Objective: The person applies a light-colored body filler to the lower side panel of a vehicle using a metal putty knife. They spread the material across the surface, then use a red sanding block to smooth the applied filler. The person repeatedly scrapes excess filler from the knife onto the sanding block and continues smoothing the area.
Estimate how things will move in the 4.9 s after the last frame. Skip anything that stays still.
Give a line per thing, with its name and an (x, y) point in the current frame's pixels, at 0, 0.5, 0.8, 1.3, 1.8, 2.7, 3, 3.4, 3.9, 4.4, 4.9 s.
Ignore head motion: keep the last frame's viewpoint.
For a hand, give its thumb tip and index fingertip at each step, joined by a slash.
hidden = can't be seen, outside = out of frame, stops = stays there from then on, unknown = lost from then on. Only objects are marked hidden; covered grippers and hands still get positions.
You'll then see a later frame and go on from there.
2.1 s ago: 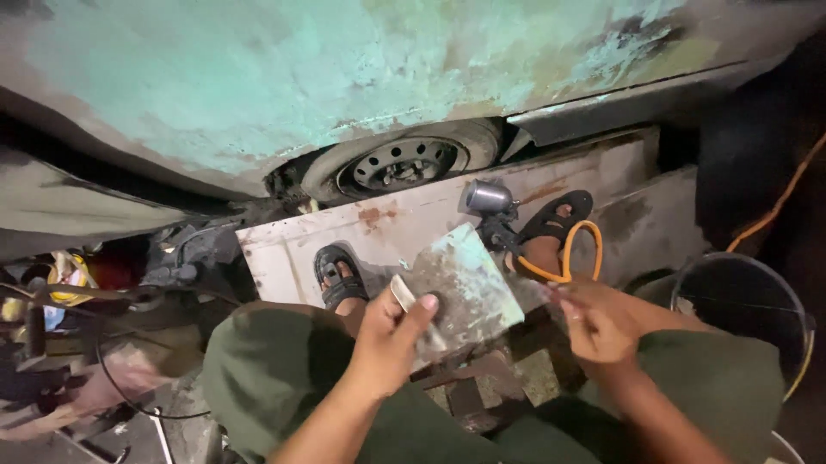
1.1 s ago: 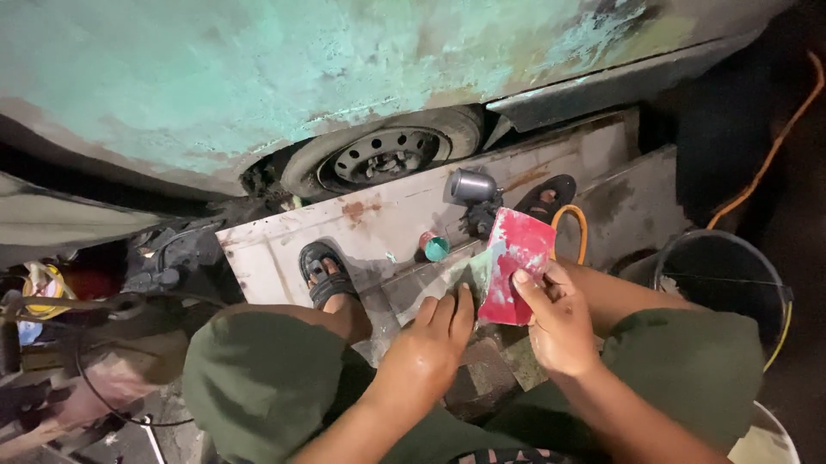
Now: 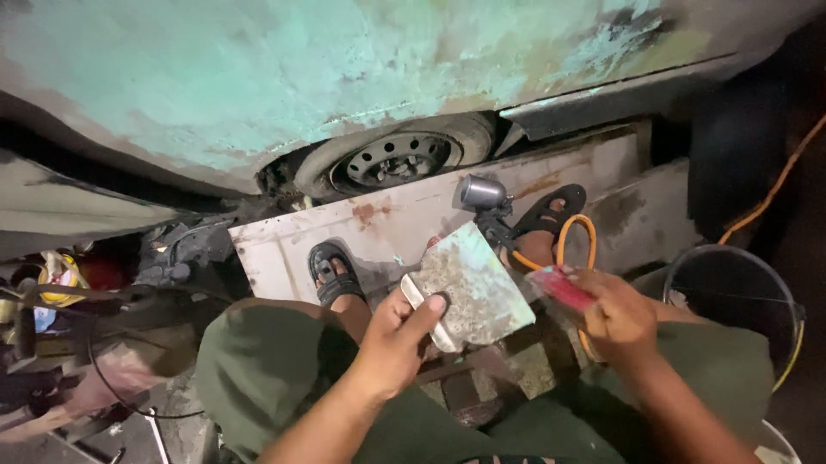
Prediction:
metal putty knife: (469, 289) (481, 310) (476, 281) (464, 271) (453, 231) (456, 222) (450, 224) (441, 226) (437, 225) (459, 240) (457, 257)
red plastic spreader: (560, 289) (536, 267) (537, 263) (578, 228) (594, 114) (589, 77) (581, 108) (584, 76) (604, 63) (548, 193) (512, 246)
left hand: (440, 300)/(442, 290) (480, 327)/(479, 300) (460, 324)/(484, 287) (455, 289)/(438, 311) (432, 235)/(430, 230) (434, 225)/(435, 221) (427, 229)/(430, 228) (420, 231)/(425, 226) (416, 230)/(423, 227) (431, 247)/(429, 262) (435, 261)/(437, 241)
right hand: (568, 304)/(567, 281) (546, 278)/(548, 271) (542, 272)/(539, 256) (580, 250)/(576, 239) (593, 114)/(594, 116) (589, 69)/(608, 71) (585, 107)/(591, 102) (586, 80)/(597, 78) (600, 76)/(608, 71) (555, 203)/(546, 192) (520, 275)/(517, 239)

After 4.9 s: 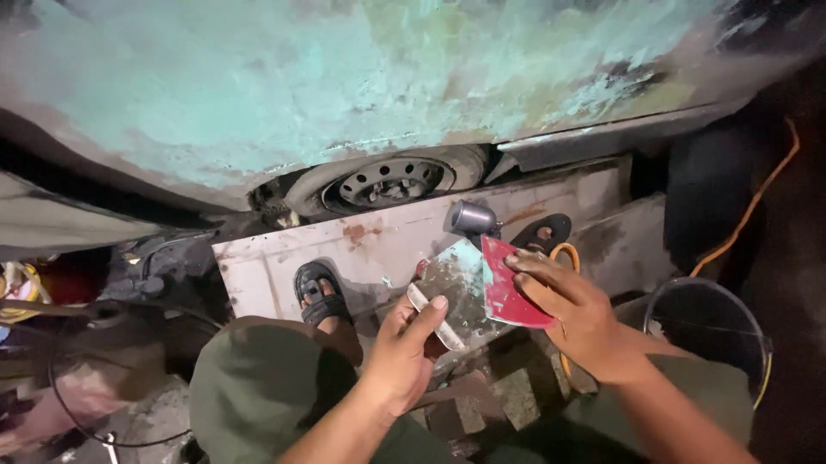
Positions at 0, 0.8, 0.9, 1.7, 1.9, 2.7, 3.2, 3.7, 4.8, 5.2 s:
metal putty knife: (458, 291) (474, 307) (477, 301) (465, 311) (463, 318) (470, 306) (465, 306) (467, 306) (465, 307) (483, 307)
red plastic spreader: (515, 284) (529, 288) (529, 287) (549, 301) (514, 310) (525, 293) (523, 292) (543, 292) stops
left hand: (439, 297)/(437, 273) (453, 337)/(467, 303) (450, 340)/(472, 306) (446, 317)/(449, 308) (447, 319)/(456, 303) (457, 336)/(453, 315) (455, 346)/(471, 307) (443, 347)/(456, 325) (447, 334)/(432, 342) (445, 343)/(467, 313)
right hand: (521, 312)/(522, 278) (540, 298)/(545, 296) (537, 298)/(540, 293) (558, 314)/(552, 289) (528, 335)/(521, 309) (540, 302)/(541, 287) (532, 298)/(532, 290) (560, 305)/(564, 302) (565, 307)/(567, 294) (561, 306)/(559, 292)

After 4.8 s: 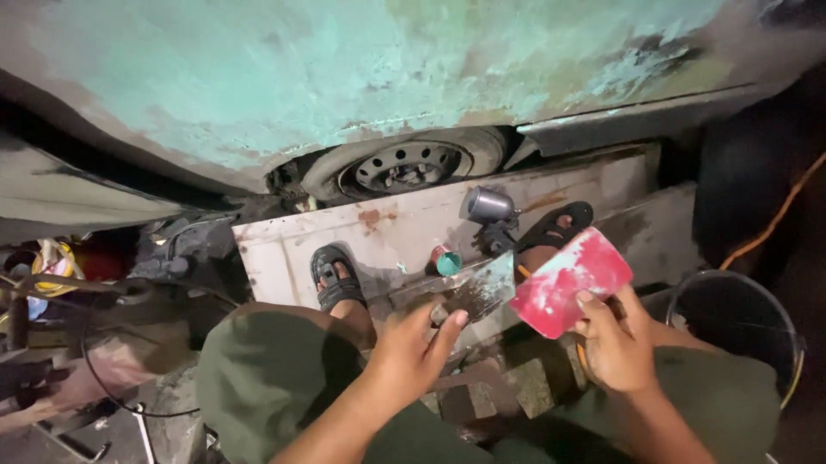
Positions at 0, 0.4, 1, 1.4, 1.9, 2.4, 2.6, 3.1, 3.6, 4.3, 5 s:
metal putty knife: (478, 291) (496, 292) (474, 303) (503, 328) (496, 335) (481, 318) (499, 332) (490, 351) (487, 340) (486, 345) (471, 294)
red plastic spreader: (570, 282) (565, 280) (575, 285) (593, 283) (561, 289) (547, 347) (568, 353) (560, 345) (559, 379) (559, 371) (632, 300)
left hand: (458, 318)/(444, 326) (457, 327)/(480, 297) (425, 330)/(447, 322) (473, 343)/(502, 331) (468, 336)/(492, 336) (451, 331)/(471, 312) (469, 347)/(485, 329) (470, 349)/(479, 337) (470, 344)/(475, 331) (463, 348)/(474, 335) (452, 304)/(446, 312)
right hand: (583, 295)/(586, 282) (578, 294)/(577, 279) (594, 306)/(593, 295) (619, 282)/(617, 236) (584, 284)/(570, 235) (572, 355)/(563, 308) (596, 352)/(583, 305) (583, 341)/(577, 289) (587, 386)/(579, 337) (588, 373)/(583, 324) (648, 319)/(641, 297)

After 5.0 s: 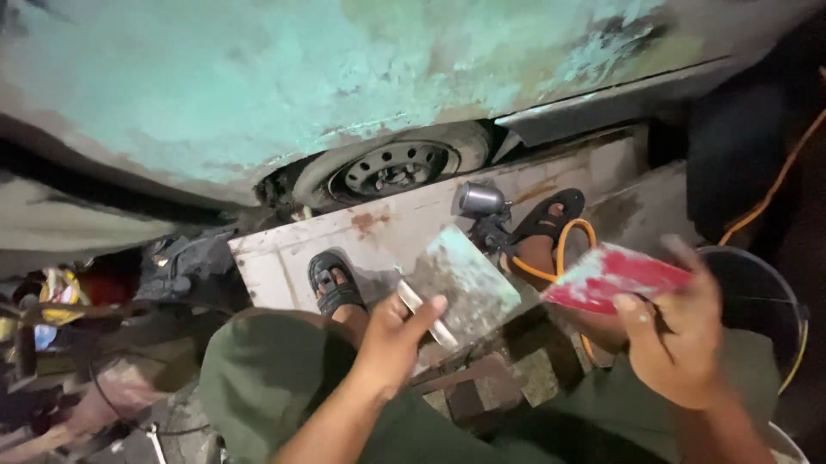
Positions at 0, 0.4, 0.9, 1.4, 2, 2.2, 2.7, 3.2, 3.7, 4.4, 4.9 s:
metal putty knife: (458, 286) (491, 307) (474, 296) (483, 295) (481, 296) (479, 306) (458, 289) (476, 295) (453, 278) (404, 244) (449, 256)
red plastic spreader: (614, 280) (536, 289) (541, 288) (548, 274) (572, 258) (559, 296) (570, 275) (540, 271) (571, 252) (529, 251) (508, 225)
left hand: (440, 297)/(435, 305) (465, 310)/(468, 301) (448, 310)/(419, 334) (471, 320)/(462, 305) (472, 321)/(465, 309) (463, 307)/(467, 309) (440, 301)/(422, 326) (466, 338)/(486, 288) (448, 290)/(440, 304) (383, 261)/(396, 247) (447, 281)/(456, 251)
right hand: (630, 297)/(624, 276) (559, 310)/(549, 279) (561, 302)/(549, 282) (566, 279)/(562, 261) (585, 276)/(579, 255) (567, 306)/(561, 284) (582, 292)/(580, 279) (553, 273)/(555, 271) (584, 275)/(580, 257) (541, 268)/(553, 277) (513, 226)/(521, 209)

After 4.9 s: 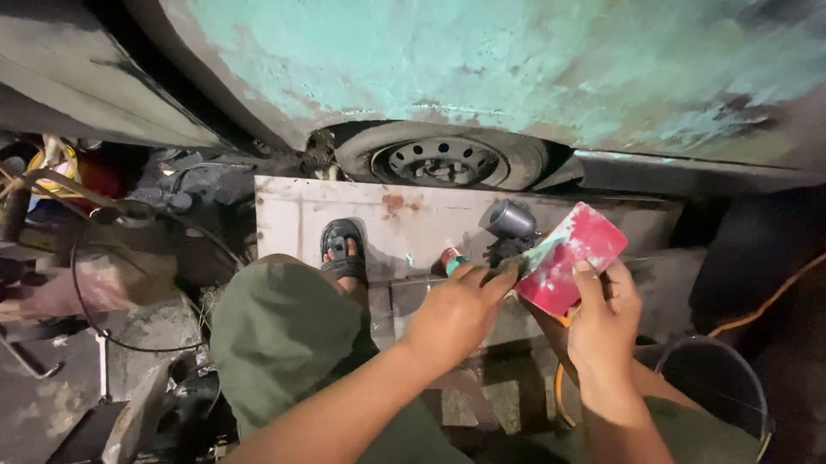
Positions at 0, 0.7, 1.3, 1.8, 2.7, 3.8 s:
metal putty knife: (506, 271) (501, 292) (486, 290) (511, 311) (512, 315) (507, 317)
red plastic spreader: (570, 259) (623, 258) (556, 349) (677, 318) (574, 319) (595, 317)
left hand: (494, 294)/(516, 269) (456, 292)/(517, 286) (459, 286)/(487, 276) (485, 304)/(494, 308) (488, 315)/(495, 307) (470, 353)/(509, 334)
right hand: (578, 261)/(589, 247) (647, 259)/(663, 213) (586, 351)/(589, 300) (686, 331)/(678, 349) (596, 341)/(580, 313) (616, 324)/(614, 315)

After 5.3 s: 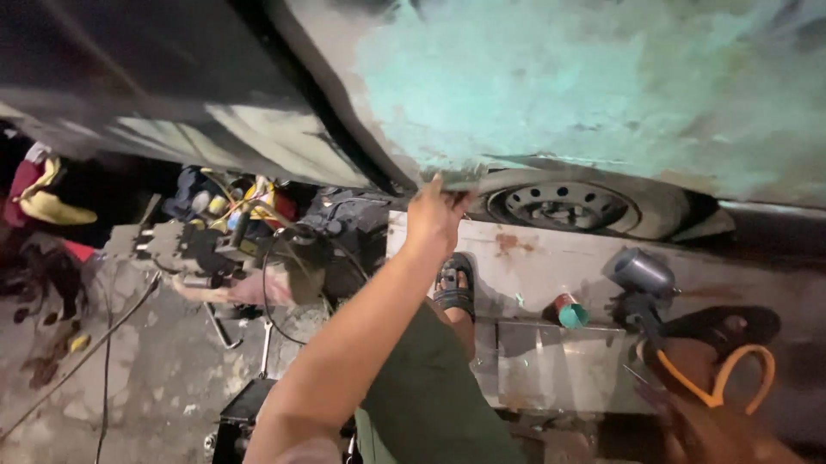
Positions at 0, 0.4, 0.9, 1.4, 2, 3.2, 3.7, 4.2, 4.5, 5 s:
metal putty knife: (450, 183) (421, 175) (411, 140) (414, 154) (344, 198) (344, 197) (339, 198) (351, 194) (349, 185) (354, 186)
red plastic spreader: (652, 391) (648, 388) (641, 390) (644, 398) (506, 295) (470, 193) (403, 141) (441, 172) (466, 219) (454, 150)
left hand: (435, 178)/(448, 180) (403, 175)/(401, 166) (393, 136)/(402, 137) (401, 151)/(409, 152) (336, 213)/(341, 213) (336, 216)/(346, 227) (332, 215)/(343, 225) (342, 210)/(351, 226) (341, 204)/(348, 221) (345, 196)/(350, 215)
right hand: (662, 415)/(665, 413) (652, 408)/(653, 399) (659, 437)/(657, 408) (648, 421)/(658, 425) (513, 290)/(510, 285) (467, 213)/(475, 206) (402, 157)/(390, 150) (442, 179)/(443, 176) (474, 231)/(476, 221) (459, 152)/(461, 157)

